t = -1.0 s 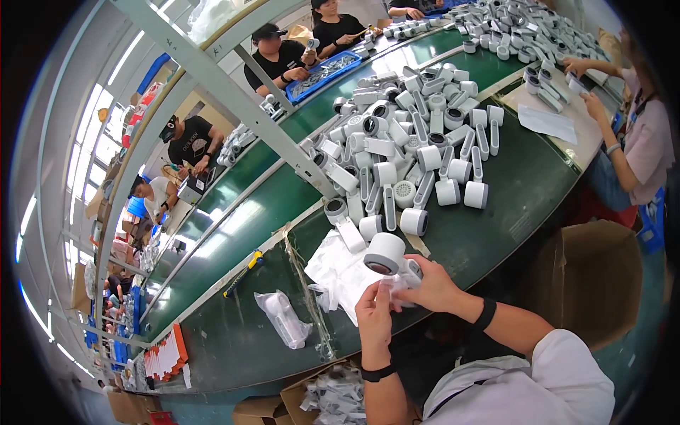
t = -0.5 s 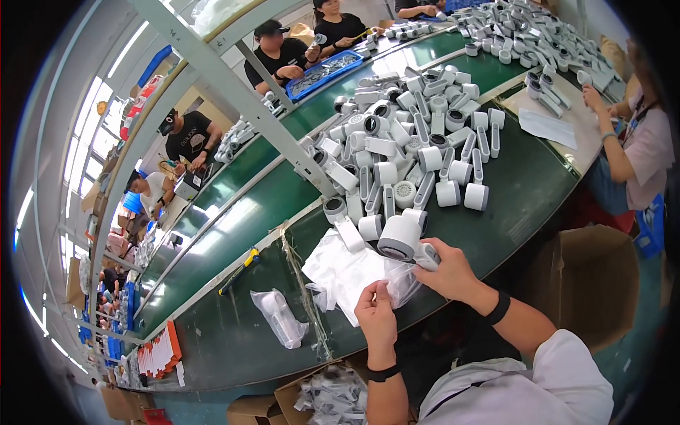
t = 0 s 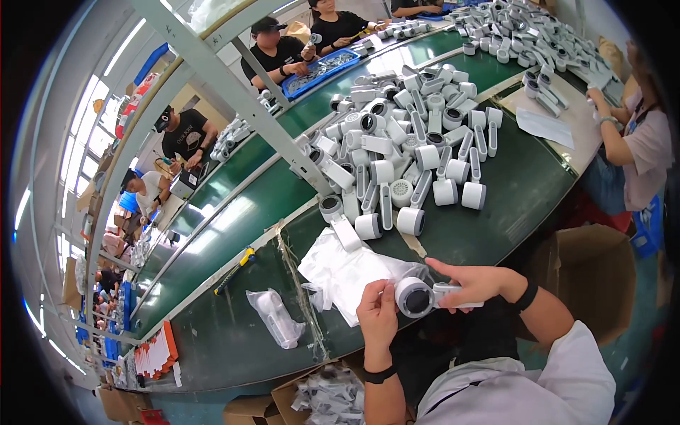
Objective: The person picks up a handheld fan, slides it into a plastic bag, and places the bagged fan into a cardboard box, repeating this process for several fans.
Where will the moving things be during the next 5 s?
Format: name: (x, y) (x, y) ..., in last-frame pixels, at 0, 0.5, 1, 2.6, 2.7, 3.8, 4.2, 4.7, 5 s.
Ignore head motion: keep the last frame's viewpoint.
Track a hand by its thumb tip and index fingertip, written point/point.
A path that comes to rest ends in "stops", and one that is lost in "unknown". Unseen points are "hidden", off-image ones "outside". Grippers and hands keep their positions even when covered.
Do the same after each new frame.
white handheld fan: (425, 297) (413, 289) (413, 281) (247, 356) (248, 352) (262, 327) stops
clear plastic bag: (409, 280) (398, 288) (402, 277) (243, 354) (244, 350) (261, 329) stops
white handheld fan: (414, 210) (414, 210) (414, 210) (414, 210) (414, 210) (429, 244) (395, 259) (403, 248) (435, 300)
left hand: (388, 284)/(391, 281) (387, 293)/(387, 290) (406, 298)/(403, 293) (275, 365)/(257, 361) (270, 364)/(252, 362) (362, 289)/(359, 287) (370, 289)/(366, 287) (383, 293)/(372, 287) (387, 290)/(375, 284)
right hand: (442, 306)/(431, 261) (428, 299)/(416, 273) (419, 291)/(415, 264) (409, 280)/(406, 269) (422, 236)/(418, 227) (424, 262)/(420, 236) (392, 289)/(406, 255) (409, 280)/(416, 246) (445, 313)/(432, 278)

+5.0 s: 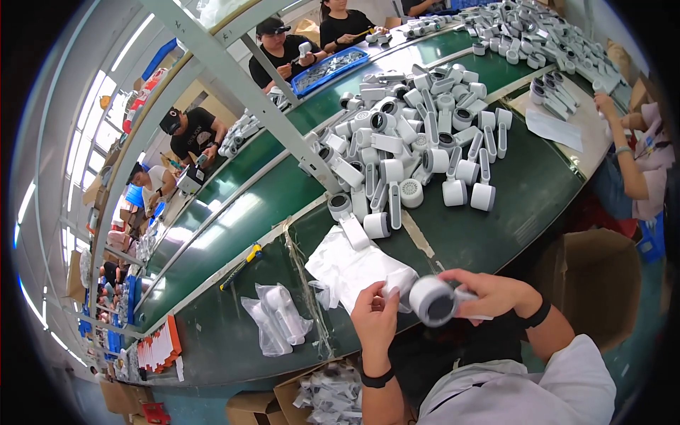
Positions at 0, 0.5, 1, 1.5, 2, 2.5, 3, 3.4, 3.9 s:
white handheld fan: (442, 301) (410, 297) (404, 288) (399, 280) (380, 279) (250, 352) (263, 335) stops
clear plastic bag: (398, 289) (395, 291) (396, 286) (396, 275) (380, 277) (249, 351) (262, 335) stops
white handheld fan: (483, 189) (483, 189) (483, 189) (483, 189) (483, 189) (483, 189) (483, 189) (486, 189) (480, 204)
left hand: (394, 289)/(383, 283) (382, 295)/(376, 288) (393, 301)/(392, 296) (424, 321)/(424, 312) (394, 320)/(389, 298) (283, 368)/(264, 363) (270, 356)/(253, 358) (370, 301)/(359, 293) (381, 297)/(373, 294)
right hand: (452, 314)/(440, 278) (424, 303)/(415, 275) (415, 300)/(413, 263) (416, 293)/(402, 269) (406, 287)/(402, 272) (409, 316)/(404, 308) (454, 269)/(451, 258) (500, 185)/(485, 177) (494, 204)/(485, 194)

